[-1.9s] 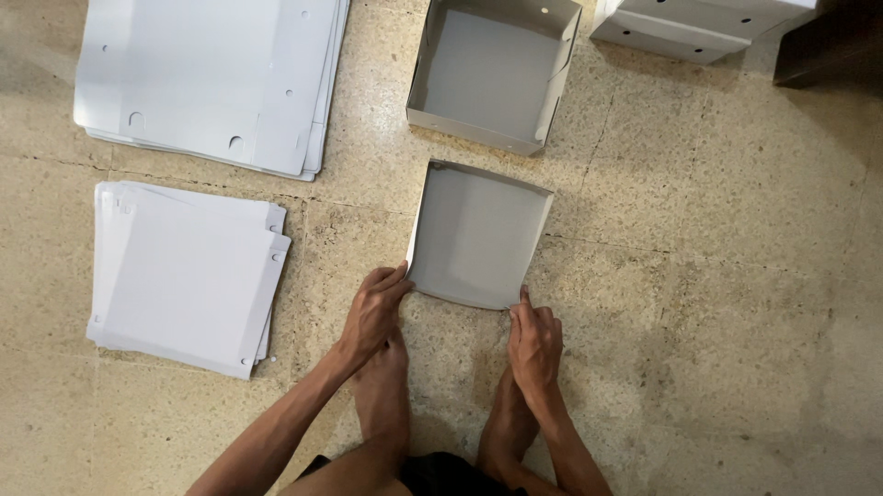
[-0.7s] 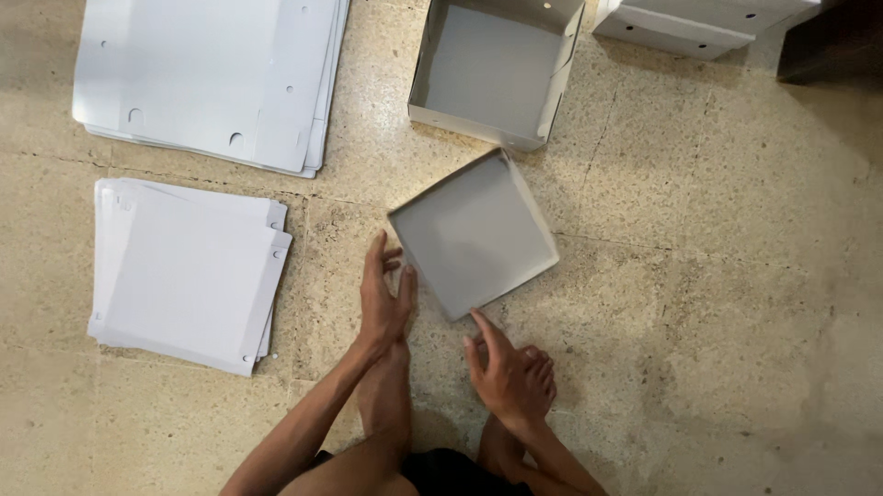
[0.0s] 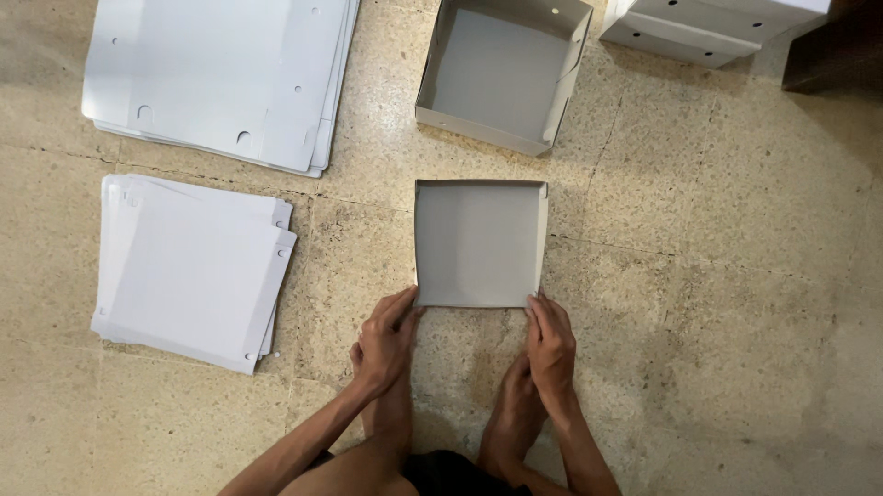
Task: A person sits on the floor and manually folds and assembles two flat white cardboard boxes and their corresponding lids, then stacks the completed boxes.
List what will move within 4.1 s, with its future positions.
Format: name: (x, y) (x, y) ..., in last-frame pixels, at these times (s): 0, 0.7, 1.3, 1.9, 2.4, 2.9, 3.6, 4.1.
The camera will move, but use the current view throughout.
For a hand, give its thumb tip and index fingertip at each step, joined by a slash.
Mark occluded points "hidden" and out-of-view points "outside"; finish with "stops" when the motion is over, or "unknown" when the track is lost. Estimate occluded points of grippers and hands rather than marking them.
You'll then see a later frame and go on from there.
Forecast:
white cardboard box lid: (480, 244) (487, 244) (466, 241) (469, 232) (479, 245) (529, 278) (545, 221) (569, 217)
left hand: (424, 310)/(417, 289) (401, 288)/(397, 266) (435, 321)/(403, 268) (425, 305)/(408, 266) (420, 284)/(399, 267) (443, 285)/(460, 305) (492, 248)/(498, 227) (442, 122)/(438, 86)
right hand: (530, 312)/(529, 296) (508, 339)/(507, 320) (523, 312)/(536, 288) (528, 295)/(528, 291) (531, 299)/(531, 288) (562, 325)/(548, 330) (603, 260)/(572, 242) (625, 247)/(602, 238)

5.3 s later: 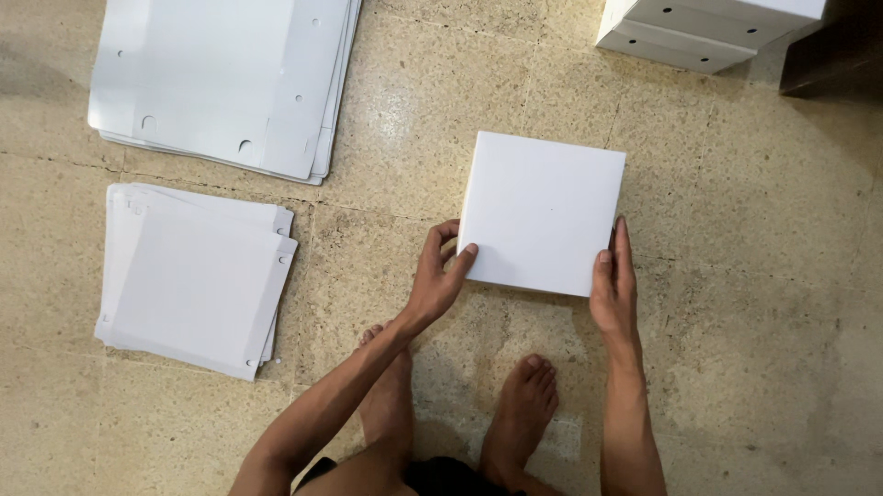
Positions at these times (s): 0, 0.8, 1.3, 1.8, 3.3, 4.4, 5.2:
white cardboard box lid: (541, 214) (537, 212) (533, 190) (518, 61) outside stops
assembled cardboard box base: hidden (522, 287) hidden hidden (535, 17) stops
foldable cardboard box blank with holes: (217, 72) (217, 72) (217, 72) (217, 72) (217, 72) (214, 47) hidden
left hand: (481, 248)/(468, 231) (484, 248)/(457, 208) (512, 261)/(515, 226) (513, 153)/(513, 96) (382, 19)/outside (302, 66)/(302, 26) unknown
right hand: (607, 252)/(624, 217) (583, 261)/(587, 245) (578, 240)/(575, 229) (571, 232)/(578, 211) (572, 231)/(572, 219) (568, 234)/(568, 222) (566, 240)/(569, 228)

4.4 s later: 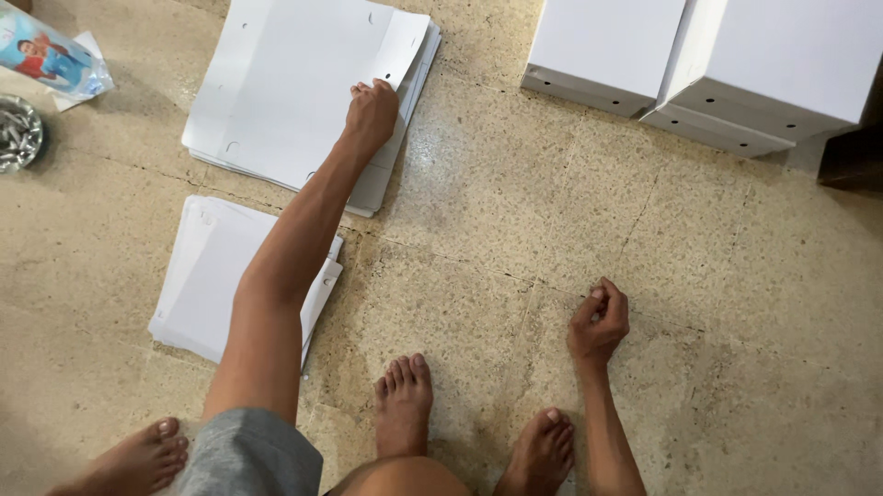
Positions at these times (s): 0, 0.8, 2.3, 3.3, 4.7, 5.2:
foldable cardboard box blank with holes: (301, 91) hidden (542, 292) (522, 282) (484, 250) (479, 251)
right hand: (601, 292)/(601, 280) (597, 297)/(601, 286) (600, 321)/(613, 302) (553, 316)/(584, 283) (591, 332)/(571, 323) (567, 327)/(561, 338)

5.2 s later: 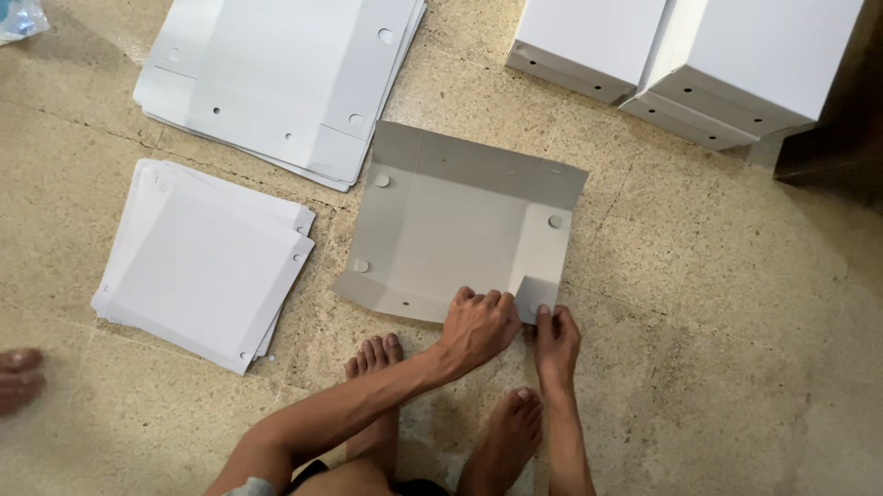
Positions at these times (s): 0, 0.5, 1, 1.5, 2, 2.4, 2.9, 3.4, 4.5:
foldable cardboard box blank with holes: (461, 229) (447, 229) (435, 240) (435, 235) (435, 249) (434, 254) (432, 254) (438, 253) (442, 253)
left hand: (509, 309)/(504, 311) (491, 319)/(489, 318) (501, 318)/(498, 253) (509, 297)/(530, 228) (526, 232)/(532, 219) (520, 239)/(523, 234) (523, 249)/(530, 243) (538, 252)/(547, 227) (501, 355)/(496, 349)
right hand: (543, 308)/(537, 319) (554, 233)/(571, 227) (512, 255)/(521, 263) (515, 262)/(524, 254) (548, 236)/(545, 243) (542, 229)/(533, 245) (536, 232)/(530, 247) (542, 229)/(535, 237) (523, 308)/(515, 310)

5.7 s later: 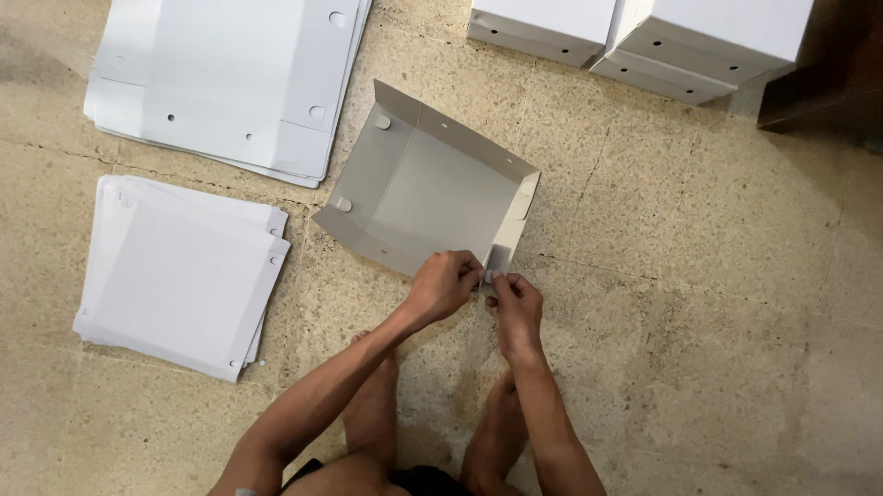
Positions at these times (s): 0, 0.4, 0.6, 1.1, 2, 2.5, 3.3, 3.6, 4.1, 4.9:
foldable cardboard box blank with holes: (430, 193) (430, 192) (430, 192) (425, 194) (443, 201) (460, 215) (482, 198) (486, 205) (475, 249) (449, 255)
left hand: (480, 274)/(481, 275) (478, 272)/(479, 275) (477, 272)/(479, 275) (482, 268)/(488, 267) (469, 311)/(479, 300) (371, 291)/(393, 270) (409, 221)/(396, 195) (425, 239)/(385, 198) (483, 152)/(495, 138) (470, 163)/(478, 169)
right hand: (494, 274)/(491, 285) (491, 273)/(488, 285) (489, 274)/(490, 282) (493, 267)/(484, 271) (548, 274)/(552, 262) (569, 245)/(590, 230) (562, 250)/(586, 234) (555, 259)/(588, 246) (571, 257)/(582, 230) (543, 269)/(542, 247)

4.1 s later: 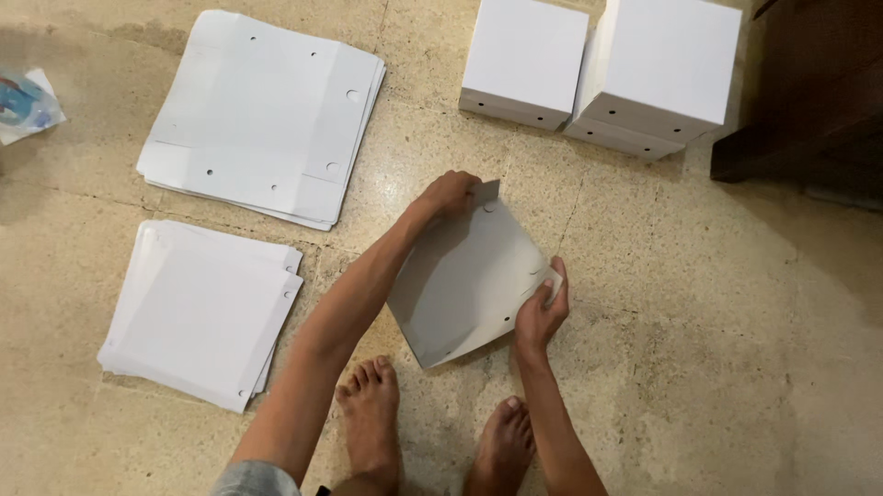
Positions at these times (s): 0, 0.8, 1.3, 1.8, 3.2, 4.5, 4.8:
foldable cardboard box blank with holes: (468, 280) (445, 285) (432, 285) (415, 286) (418, 265) stops
left hand: (473, 198)/(483, 187) (462, 207)/(470, 212) (455, 206)/(465, 212) (453, 211)/(464, 217) (492, 261)/(483, 246) (480, 295)/(475, 286) (485, 307)/(479, 305)
right hand: (550, 281)/(558, 259) (527, 294)/(526, 276) (512, 308)/(507, 296) (509, 336)/(484, 315) (493, 322)/(498, 340) (509, 305)/(496, 309) (494, 302)/(497, 311)

